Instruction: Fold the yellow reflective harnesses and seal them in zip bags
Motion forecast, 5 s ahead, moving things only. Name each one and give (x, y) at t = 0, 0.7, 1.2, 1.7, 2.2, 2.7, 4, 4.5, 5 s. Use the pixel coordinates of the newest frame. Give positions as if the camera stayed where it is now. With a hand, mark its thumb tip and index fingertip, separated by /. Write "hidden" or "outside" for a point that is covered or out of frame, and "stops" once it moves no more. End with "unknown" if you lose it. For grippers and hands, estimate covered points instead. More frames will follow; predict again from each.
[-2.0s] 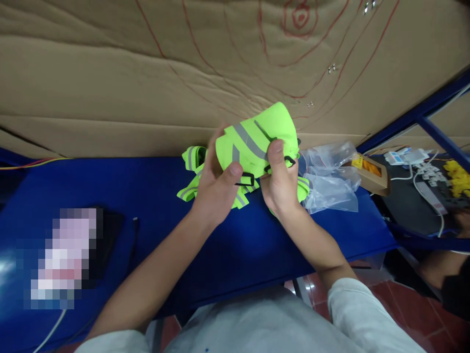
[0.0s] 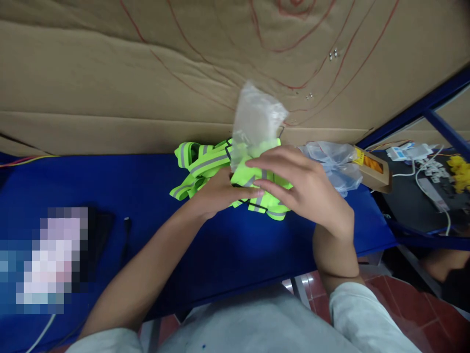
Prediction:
yellow reflective harness: (253, 169) (239, 161) (228, 154) (235, 158) (227, 145) (230, 151) (201, 137) (200, 130) (197, 125)
clear zip bag: (257, 123) (242, 78) (214, 74) (211, 48) (215, 45) (197, 59) (80, 27) (82, 26) (93, 24)
left hand: (266, 194)/(263, 173) (249, 177)/(243, 157) (239, 169)/(234, 141) (247, 182)/(244, 153) (243, 158)/(231, 141) (231, 158)/(216, 133) (204, 133)/(205, 125) (218, 142)/(215, 134) (209, 136)/(211, 118)
right hand: (260, 181)/(249, 173) (269, 159)/(268, 156) (266, 152)/(258, 132) (266, 149)/(263, 140) (268, 144)/(268, 144) (255, 148)/(252, 130) (217, 139)/(233, 118) (222, 135)/(242, 115) (222, 134)/(235, 115)

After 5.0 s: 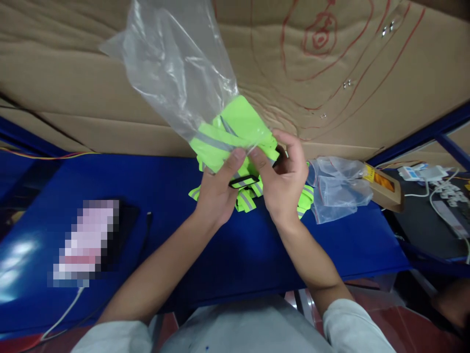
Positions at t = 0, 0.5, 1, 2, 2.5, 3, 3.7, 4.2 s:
yellow reflective harness: (234, 137) (267, 144) (237, 187) (239, 172) (231, 173) (225, 169) (236, 172) (222, 172)
clear zip bag: (181, 69) (214, 117) (218, 187) (216, 181) (211, 188) (211, 182) (225, 181) (216, 179)
left hand: (244, 147)/(243, 132) (258, 180)/(256, 179) (250, 201)/(235, 186) (251, 188)/(235, 175) (252, 180)/(243, 166) (240, 158)/(236, 146) (259, 194)/(254, 143) (252, 179)/(242, 132)
right hand: (253, 145)/(263, 131) (274, 146)/(280, 122) (246, 198)/(242, 184) (246, 188)/(243, 148) (246, 181)/(235, 168) (257, 168)/(250, 148) (260, 167)/(266, 162) (252, 177)/(248, 178)

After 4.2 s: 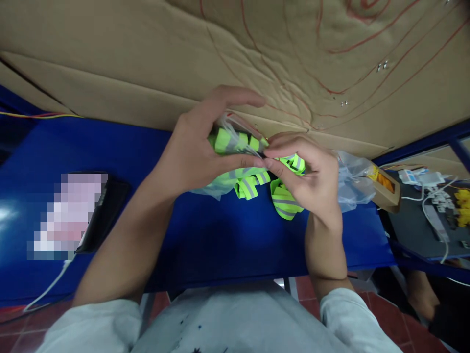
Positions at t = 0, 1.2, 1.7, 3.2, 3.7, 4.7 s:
yellow reflective harness: (235, 152) (234, 195) (235, 173) (260, 164) (250, 166) (250, 172)
clear zip bag: (228, 159) (235, 189) (237, 164) (262, 157) (253, 159) (250, 165)
left hand: (269, 164)/(266, 104) (271, 166)/(277, 175) (256, 146)/(270, 135) (256, 140)/(255, 129) (249, 140)/(244, 139) (254, 153)/(252, 151)
right hand: (269, 161)/(265, 163) (258, 197)/(251, 194) (271, 165)/(267, 169) (300, 139)/(298, 144) (285, 150)/(286, 149) (277, 152)/(277, 151)

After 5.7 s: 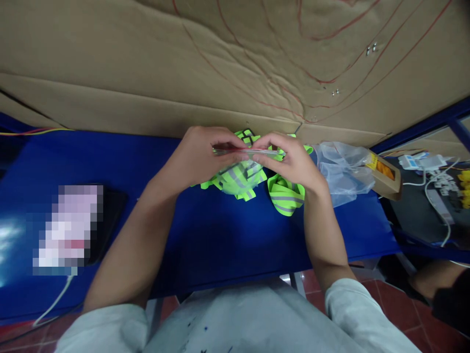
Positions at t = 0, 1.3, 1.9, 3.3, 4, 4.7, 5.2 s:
yellow reflective harness: (241, 176) (249, 172) (251, 179) (253, 185) (250, 187) (246, 192) (247, 192)
clear zip bag: (241, 170) (248, 166) (249, 174) (253, 179) (250, 181) (246, 186) (247, 186)
left hand: (250, 155)/(248, 152) (251, 149)/(241, 146) (256, 155)/(247, 156) (252, 159)/(251, 161) (247, 158)/(249, 160) (249, 163)/(250, 164) (234, 160)/(234, 164)
right hand: (255, 157)/(255, 154) (259, 143)/(252, 141) (248, 153)/(252, 155) (260, 163)/(264, 163) (258, 165)/(260, 164) (262, 169)/(264, 166) (269, 167)/(271, 166)

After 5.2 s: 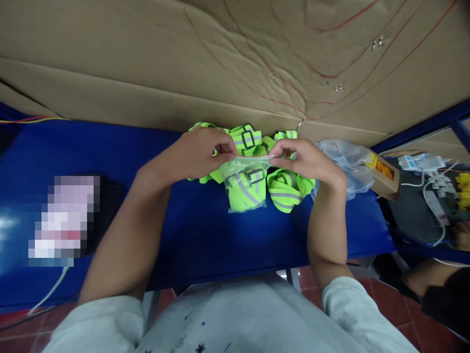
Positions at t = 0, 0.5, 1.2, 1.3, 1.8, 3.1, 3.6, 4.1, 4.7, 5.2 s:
yellow reflective harness: (246, 187) (247, 192) (248, 193) (249, 190) (236, 141) (127, 148) stops
clear zip bag: (246, 181) (247, 187) (247, 188) (248, 184) (246, 121) (134, 148) stops
yellow reflective harness: (289, 190) (289, 190) (289, 190) (289, 190) (289, 190) (268, 202) (261, 212) (251, 217) (250, 215) (229, 222)
left hand: (233, 155)/(234, 158) (241, 164)/(238, 166) (233, 165)/(231, 171) (235, 163)/(233, 166) (242, 152)/(237, 121) (258, 222)/(259, 184) (244, 214)/(259, 200) (227, 232)/(237, 224) (220, 221)/(206, 206) (262, 248)/(267, 216)
right hand: (268, 163)/(270, 162) (263, 165)/(264, 163) (261, 164)/(262, 167) (263, 162)/(265, 164) (335, 110)/(309, 101) (277, 217)/(267, 208) (271, 225)/(279, 195) (266, 220)/(269, 203) (288, 215)/(295, 205) (255, 231)/(244, 211)

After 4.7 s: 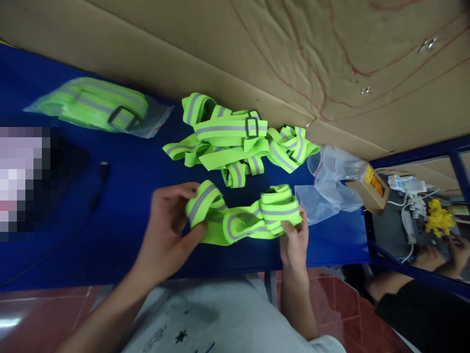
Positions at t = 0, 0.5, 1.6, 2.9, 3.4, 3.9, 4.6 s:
yellow reflective harness: (244, 216) (218, 220) (198, 227) (205, 224) (218, 222) (227, 239) (232, 200)
left hand: (207, 216)/(192, 197) (249, 251)/(261, 219) unknown
right hand: (282, 218)/(289, 208) (244, 230)/(236, 208) (209, 261)/(209, 226) (295, 193)/(286, 177) (298, 190)/(298, 187) (291, 194)/(292, 168) (307, 146)/(297, 120)

